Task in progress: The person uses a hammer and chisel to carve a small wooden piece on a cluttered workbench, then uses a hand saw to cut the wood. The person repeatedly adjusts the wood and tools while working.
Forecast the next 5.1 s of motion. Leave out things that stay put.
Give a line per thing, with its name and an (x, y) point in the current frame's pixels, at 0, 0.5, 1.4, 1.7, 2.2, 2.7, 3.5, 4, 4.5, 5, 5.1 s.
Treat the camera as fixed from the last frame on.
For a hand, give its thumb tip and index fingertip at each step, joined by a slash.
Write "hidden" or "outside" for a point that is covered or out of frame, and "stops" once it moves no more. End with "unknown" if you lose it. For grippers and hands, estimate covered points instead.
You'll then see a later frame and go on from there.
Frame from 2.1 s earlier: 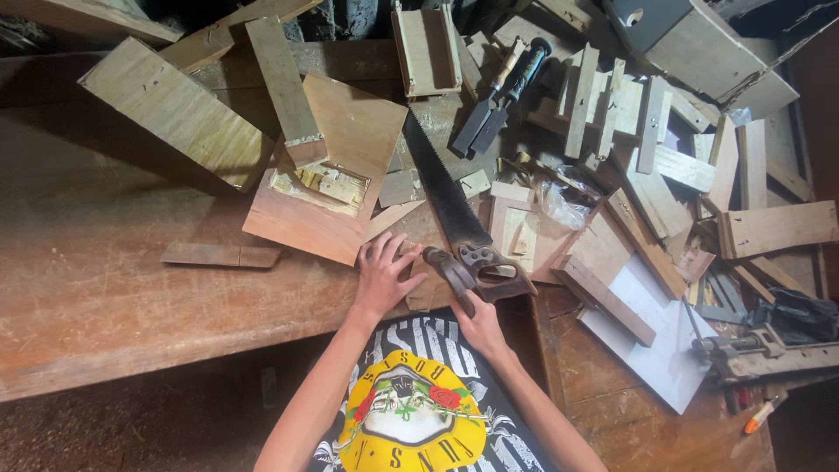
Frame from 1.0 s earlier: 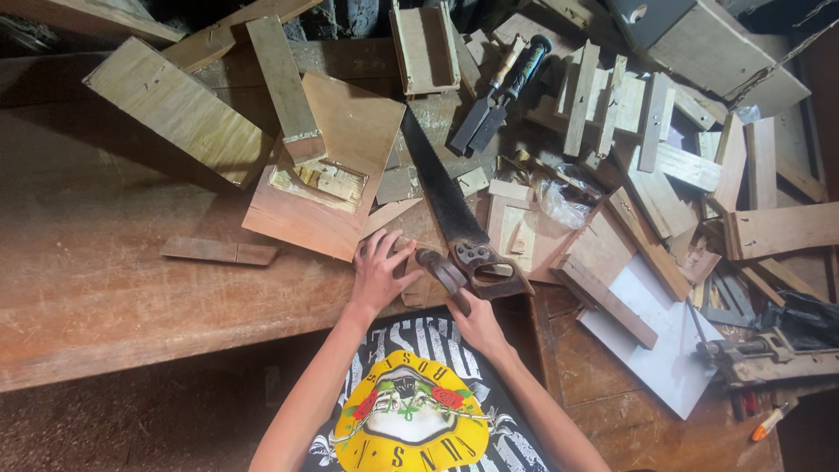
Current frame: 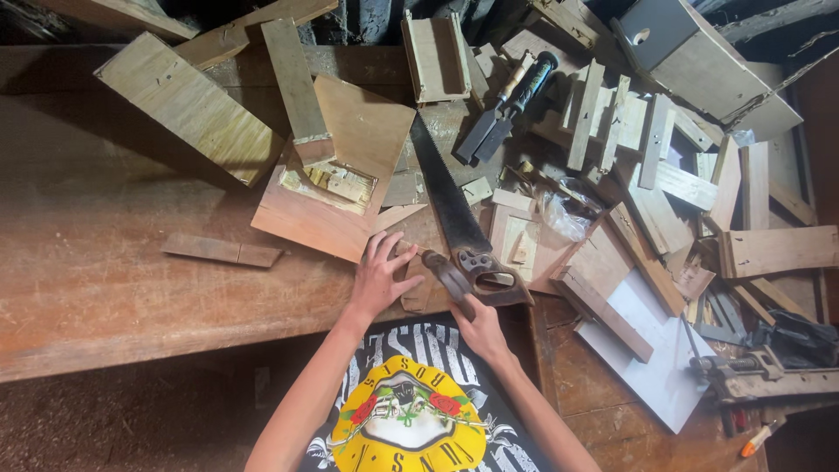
claw hammer with wooden handle: (460, 295) (479, 293) (465, 286) (467, 287) (458, 288) (454, 294) (475, 316) (475, 309) (469, 303) stops
plywood board with upright wooden arm: (334, 170) (334, 170) (334, 170) (334, 170) (334, 170) (334, 170) (334, 170) (325, 169) (290, 160) stops
left hand: (420, 278)/(416, 247) (421, 278)/(416, 246) (423, 279)/(416, 246) (423, 278)/(416, 246) (422, 278)/(416, 245) (420, 279)/(413, 246) (371, 255)/(377, 256) (294, 240)/(302, 239) (238, 230)/(243, 221) (363, 254)/(355, 241) (409, 273)/(403, 251)
right hand: (452, 305)/(457, 302) (471, 305)/(468, 314) (462, 299)/(470, 310) (463, 304)/(467, 310) (455, 301)/(460, 311) (453, 311)/(454, 319) (469, 331)/(469, 342) (468, 325)/(467, 337) (464, 320)/(464, 332) (458, 313)/(459, 322) (458, 311)/(460, 320)

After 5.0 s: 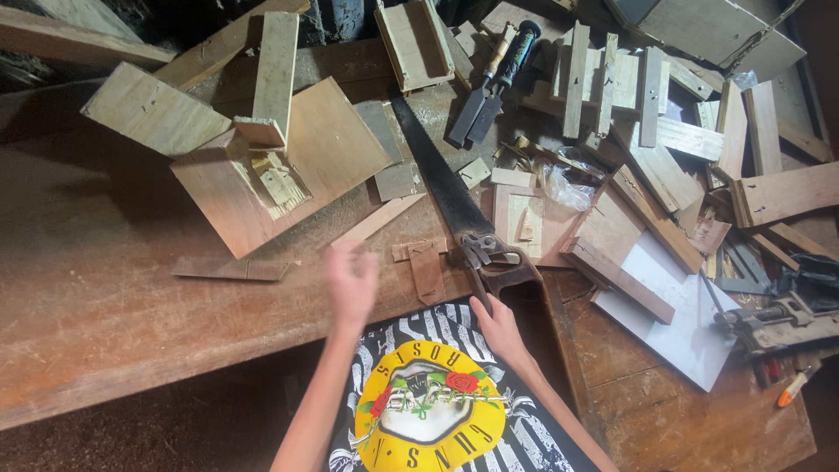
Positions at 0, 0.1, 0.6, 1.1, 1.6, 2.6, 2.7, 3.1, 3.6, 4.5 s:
claw hammer with wooden handle: (480, 286) (480, 285) (470, 281) (465, 273) (459, 273) (467, 270) (463, 270) (463, 273) (462, 276) (483, 287)
left hand: (371, 254)/(361, 241) (419, 267)/(411, 246) (429, 270)/(418, 239) (430, 268)/(420, 240) (429, 271)/(418, 243) (427, 268)/(417, 241) (428, 268)/(417, 240) (427, 267)/(400, 228) stops
right hand: (473, 301)/(476, 310) (473, 299)/(476, 308) (464, 296)/(472, 301) (459, 285)/(467, 286) (455, 288)/(462, 284) (461, 282)/(465, 276) (457, 283)/(462, 281) (457, 287)/(459, 290) (453, 288)/(456, 283) (475, 300)/(475, 304)

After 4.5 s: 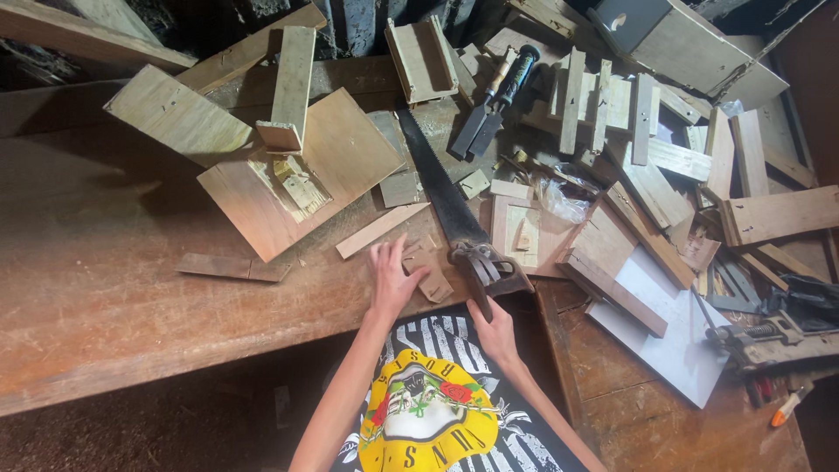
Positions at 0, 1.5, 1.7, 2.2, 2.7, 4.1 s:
claw hammer with wooden handle: (478, 291) (470, 299) (466, 298) (480, 273) (541, 208) (529, 228)
small T-shaped wooden piece with nails: (427, 269) (337, 287) (325, 291) (335, 288) (336, 291) (327, 287)
pale wood strip with angled end: (380, 229) (380, 229) (380, 229) (380, 229) (380, 229) (416, 234)
left hand: (430, 273)/(402, 235) (327, 274)/(316, 266) (313, 284)/(293, 276) (324, 282)/(303, 272) (323, 282)/(302, 270) (401, 247)/(395, 241)
right hand: (470, 303)/(471, 308) (465, 312)/(469, 314) (460, 312)/(463, 314) (484, 267)/(483, 273) (525, 204)/(545, 208) (470, 273)/(481, 252)

